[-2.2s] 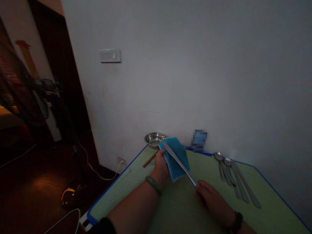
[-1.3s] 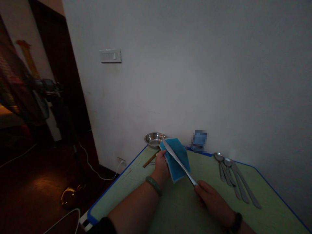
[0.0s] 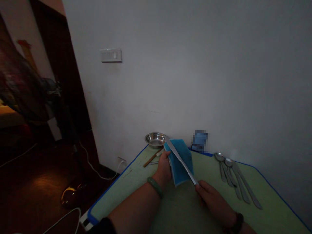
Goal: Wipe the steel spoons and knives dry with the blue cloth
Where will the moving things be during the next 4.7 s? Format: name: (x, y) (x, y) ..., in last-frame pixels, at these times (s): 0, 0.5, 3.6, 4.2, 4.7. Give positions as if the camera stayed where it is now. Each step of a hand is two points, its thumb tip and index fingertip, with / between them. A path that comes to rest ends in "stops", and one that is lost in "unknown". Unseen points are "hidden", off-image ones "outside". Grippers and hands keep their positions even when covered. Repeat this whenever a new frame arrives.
right hand: (195, 185)/(199, 196) (195, 184)/(199, 196) (194, 188)/(190, 189) stops

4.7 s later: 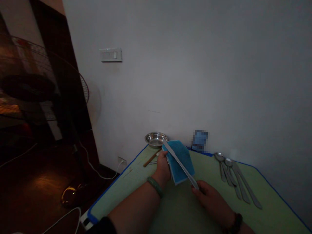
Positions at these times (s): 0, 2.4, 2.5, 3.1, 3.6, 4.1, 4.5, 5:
left hand: (170, 150)/(180, 150) (167, 150)/(174, 147) (167, 149)/(175, 148) (169, 150)/(178, 149) stops
right hand: (193, 188)/(191, 190) (195, 189)/(189, 183) (195, 189)/(188, 182) (194, 187)/(187, 183) (194, 185)/(191, 192) (196, 183)/(194, 193) (196, 183)/(197, 195) (196, 183)/(197, 196)

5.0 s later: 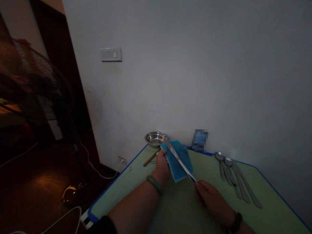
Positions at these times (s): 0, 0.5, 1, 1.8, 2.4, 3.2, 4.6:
left hand: (169, 150)/(178, 149) (167, 149)/(176, 148) (165, 149)/(173, 146) (166, 149)/(175, 148) (169, 150)/(178, 149) (170, 151)/(180, 150) (173, 151)/(184, 152)

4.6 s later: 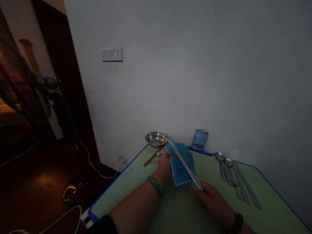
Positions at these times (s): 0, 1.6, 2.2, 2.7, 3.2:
blue cloth: (181, 164) (176, 159) stops
left hand: (173, 152)/(184, 152) (169, 148)/(177, 147) stops
right hand: (194, 188)/(195, 195) (196, 185)/(192, 177) (196, 182)/(193, 182) (198, 181)/(195, 190) (198, 181)/(198, 194)

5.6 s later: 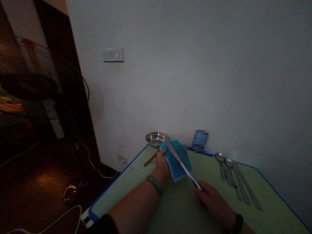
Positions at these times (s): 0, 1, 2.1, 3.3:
blue cloth: (176, 160) (177, 161) (182, 165) (180, 163)
left hand: (167, 150)/(176, 147) (168, 150)/(177, 148) (174, 152)/(185, 154) (172, 151)/(182, 151)

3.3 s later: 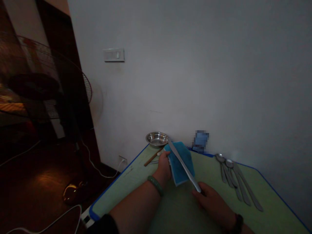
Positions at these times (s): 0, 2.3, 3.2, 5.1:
blue cloth: (180, 163) (174, 157) (175, 158) (176, 159)
steel table knife: (185, 167) (188, 163) (202, 162) (257, 182)
left hand: (172, 151)/(182, 152) (166, 149)/(173, 147) (167, 149)/(173, 147) (169, 150)/(174, 147)
right hand: (193, 191)/(194, 196) (205, 176)/(204, 185) (215, 174)/(212, 181) (275, 193)/(264, 196)

